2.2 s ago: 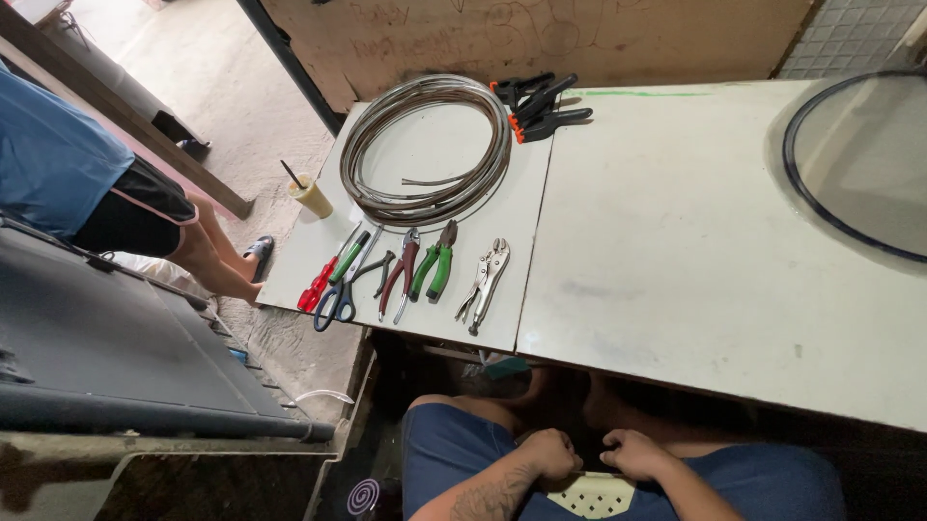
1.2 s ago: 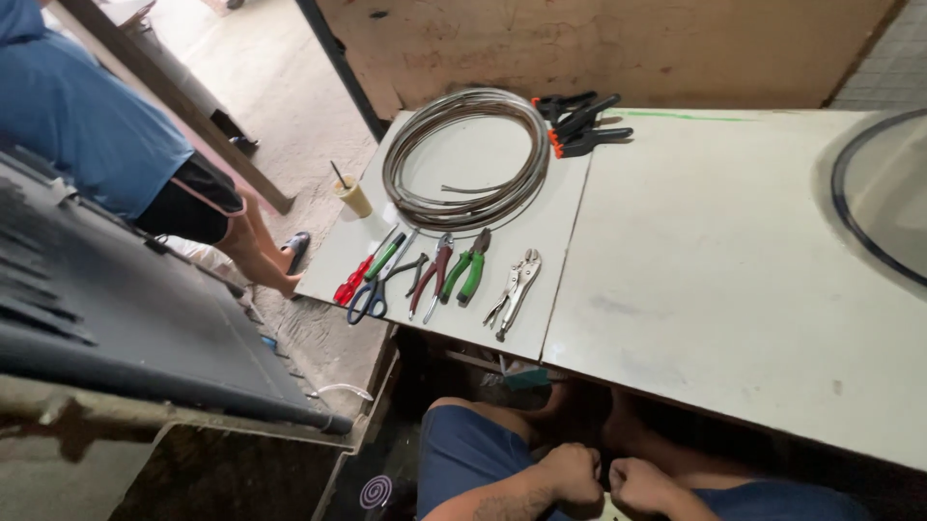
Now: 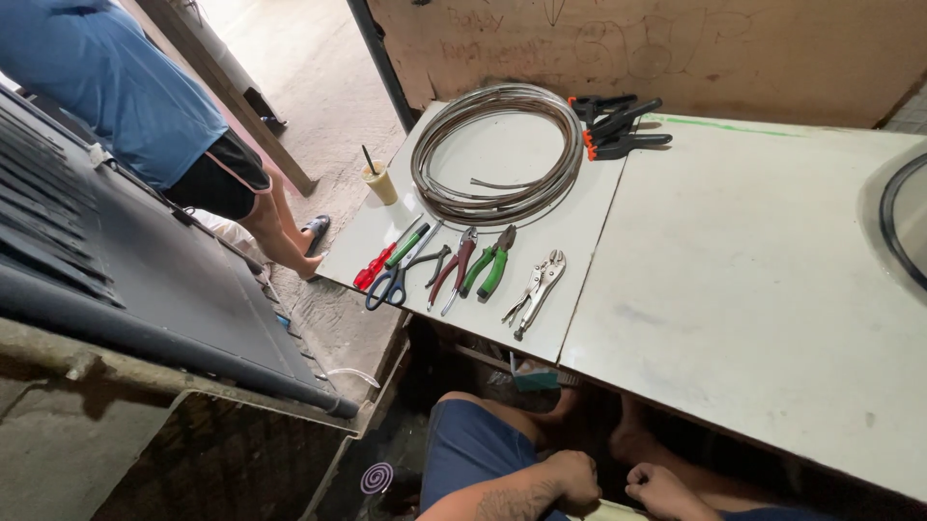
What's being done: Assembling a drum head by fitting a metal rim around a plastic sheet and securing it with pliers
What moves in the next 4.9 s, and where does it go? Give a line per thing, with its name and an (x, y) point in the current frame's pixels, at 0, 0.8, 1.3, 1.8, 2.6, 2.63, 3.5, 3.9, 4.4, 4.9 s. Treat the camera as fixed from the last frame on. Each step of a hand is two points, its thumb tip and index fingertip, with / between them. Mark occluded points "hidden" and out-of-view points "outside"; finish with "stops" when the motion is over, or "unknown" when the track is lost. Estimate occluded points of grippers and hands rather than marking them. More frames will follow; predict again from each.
thin rusty wire ring: hidden hidden hidden hidden hidden hidden hidden (515, 138) (493, 113) (462, 73)
left hand: (597, 493)/(591, 481) (594, 487)/(590, 482) (601, 484)/(592, 483) (603, 491)/(595, 489) (538, 363)/(544, 362) (529, 360)/(532, 358) (546, 194)/(548, 196) (554, 163)/(546, 164) (521, 115)/(516, 119) (441, 77)/(442, 87)
right hand: (627, 488)/(632, 489) (627, 488)/(630, 486) (627, 489)/(628, 485) (631, 488)/(629, 484) (653, 505)/(651, 480) (663, 511)/(661, 481) (795, 496)/(824, 520) (806, 497)/outside (809, 506)/outside (803, 507)/outside

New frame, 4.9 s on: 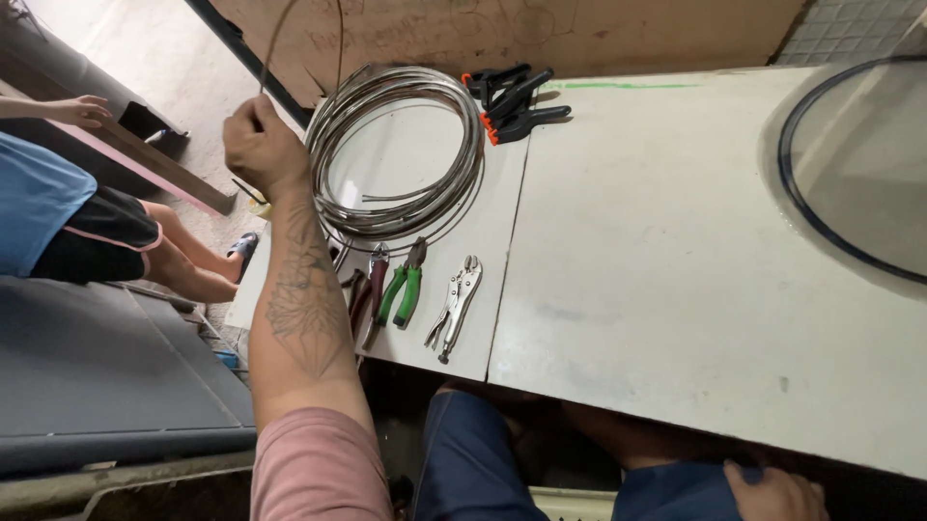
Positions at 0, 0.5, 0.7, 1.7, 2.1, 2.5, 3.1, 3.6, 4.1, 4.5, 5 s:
thin rusty wire ring: (301, 80) (369, 39) (418, 85) (641, 290) stops
silver locking pliers: (458, 304) (458, 304) (458, 304) (462, 285) (433, 288) (431, 301) stops
left hand: (259, 99)/(267, 109) (360, 71)/(369, 75) (467, 116)/(471, 119) (470, 329)/(474, 314) (439, 316)/(439, 305) (362, 240)/(363, 233) (361, 215)/(353, 232) (350, 220)/(353, 222) (319, 198)/(312, 201) (305, 184)/(307, 191) (317, 196)/(295, 204)
right hand: (726, 459)/(751, 474) (722, 453)/(752, 467) (724, 456)/(752, 467) (724, 459)/(742, 454) (724, 458)/(745, 454) (726, 457)/(750, 454) (729, 452)/(755, 456) (729, 455)/(759, 466) (721, 447)/(750, 472) (719, 446)/(749, 459) (716, 440)/(747, 441)

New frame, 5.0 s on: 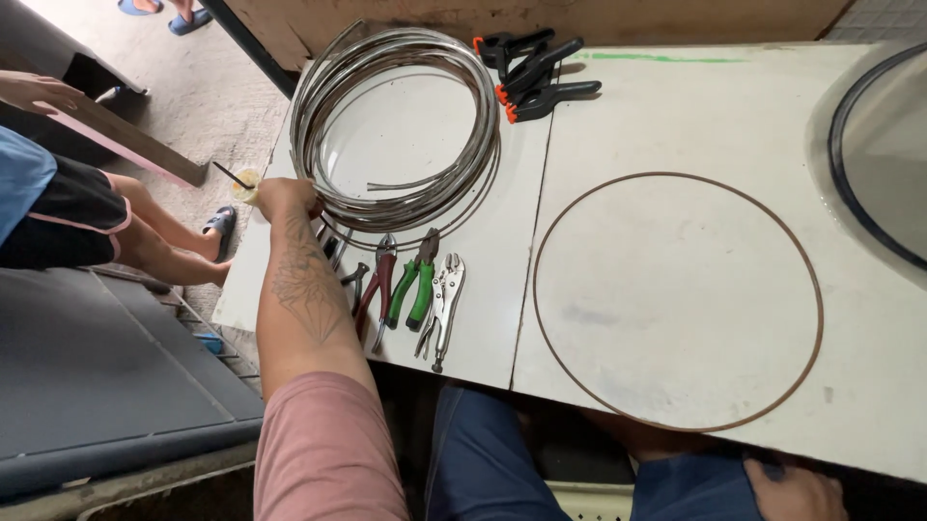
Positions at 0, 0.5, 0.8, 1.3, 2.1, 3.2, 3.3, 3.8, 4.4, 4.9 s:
silver metal rim: (394, 124) (389, 119) (380, 112) (353, 97) (396, 128) (380, 139) (379, 137) (391, 136) (676, 244) (686, 304)
left hand: (310, 187)/(285, 195) (294, 178)/(286, 172) (283, 178)/(266, 158) (242, 179)/(238, 170) (403, 239)/(404, 236) (356, 217)/(381, 180) (353, 223)/(379, 188) (373, 237)/(383, 222) (632, 428)/(641, 406) (592, 465)/(603, 450)
right hand: (746, 455)/(774, 453) (750, 461)/(778, 466) (750, 463)/(778, 481) (748, 470)/(776, 483) (750, 470)/(780, 480) (750, 472)/(780, 477) (750, 472)/(778, 476) (751, 473)/(776, 481) (749, 480)/(777, 479) (748, 486)/(766, 471)

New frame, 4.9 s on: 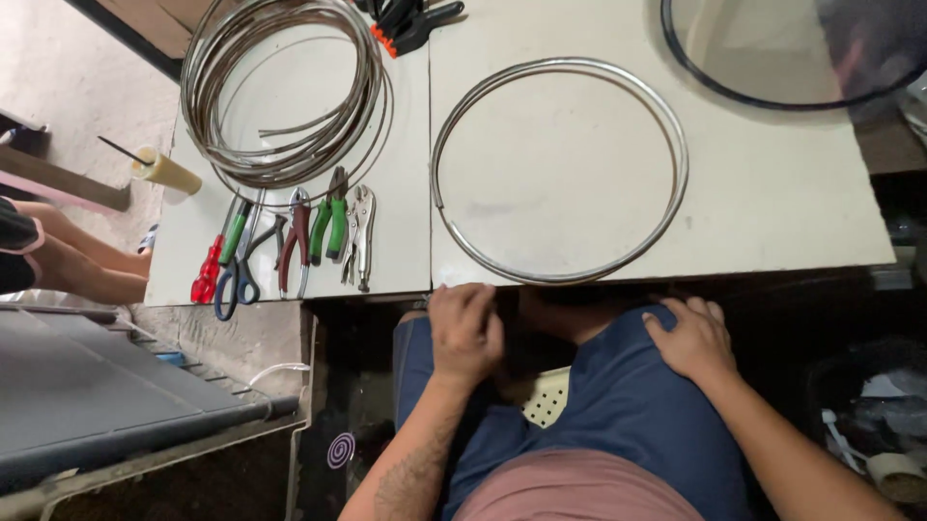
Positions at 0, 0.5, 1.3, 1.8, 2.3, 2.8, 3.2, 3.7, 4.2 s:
left hand: (491, 307)/(494, 288) (472, 325)/(464, 307) (510, 346)/(492, 320) (503, 374)/(490, 336) (395, 272)/(389, 280) (323, 150)/(308, 142) (363, 171)/(330, 127) (329, 117)/(335, 110) (380, 142)/(367, 125)
right hand: (645, 316)/(662, 305) (612, 318)/(629, 301) (592, 355)/(594, 324) (606, 398)/(609, 353) (626, 318)/(683, 304) (649, 313)/(704, 293) (650, 311)/(705, 289) (644, 304)/(694, 293) (635, 303)/(683, 302)

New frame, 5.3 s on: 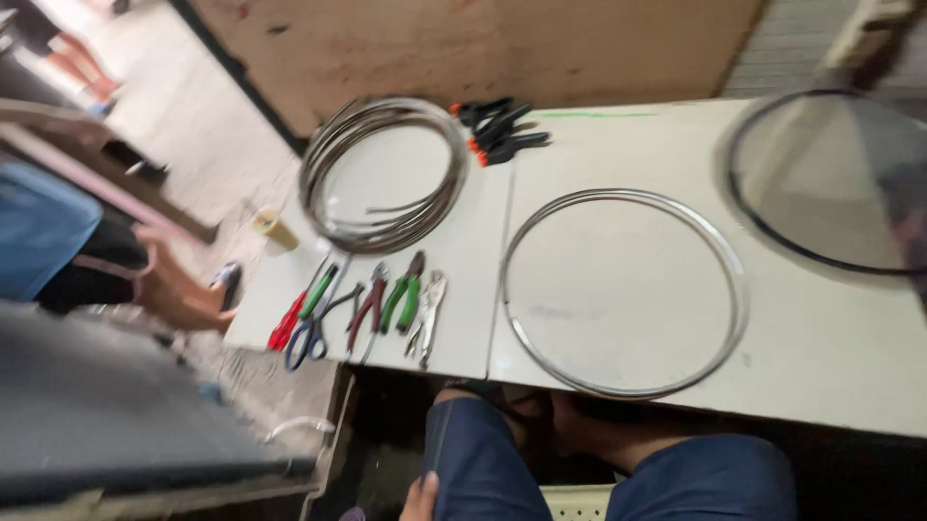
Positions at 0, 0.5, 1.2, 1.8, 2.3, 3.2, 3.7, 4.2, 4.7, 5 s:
thin rusty wire ring: (620, 297) (620, 297) (620, 297) (607, 299) (588, 306) (494, 149) (431, 192) (418, 189) (423, 166) (425, 172)
silver metal rim: (623, 291) (623, 291) (623, 291) (611, 294) (590, 301) (515, 118) (423, 162) (412, 156) (422, 156) (422, 164)

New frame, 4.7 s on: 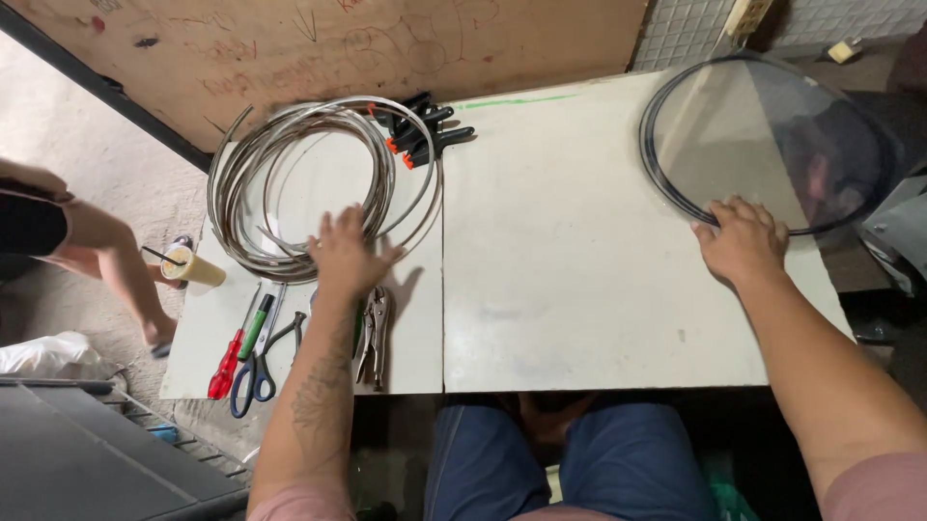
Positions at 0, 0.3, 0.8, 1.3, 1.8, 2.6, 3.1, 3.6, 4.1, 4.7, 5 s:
clear round plastic sheet with blue mark: (763, 145) (772, 152) (767, 164) (701, 291) (681, 321) (606, 272) (589, 273) (579, 278) stops
left hand: (399, 248)/(351, 206) (400, 245)/(390, 230) (499, 377)/(487, 371) (554, 457)/(555, 436) (609, 459)/(613, 428) (575, 425)/(567, 368) (565, 410)/(562, 358) (565, 420)/(567, 369) (570, 411)/(570, 361) (563, 394)/(558, 381) (567, 383)/(552, 381)
right hand: (696, 223)/(712, 204) (691, 232)/(711, 213) (674, 247)/(705, 220) (639, 405)/(659, 361) (731, 392)/(719, 388) (699, 316)/(720, 288) (607, 399)/(609, 369) (591, 407)/(596, 368) (590, 405)/(588, 377) (596, 388)/(600, 383) (599, 383)/(604, 378)

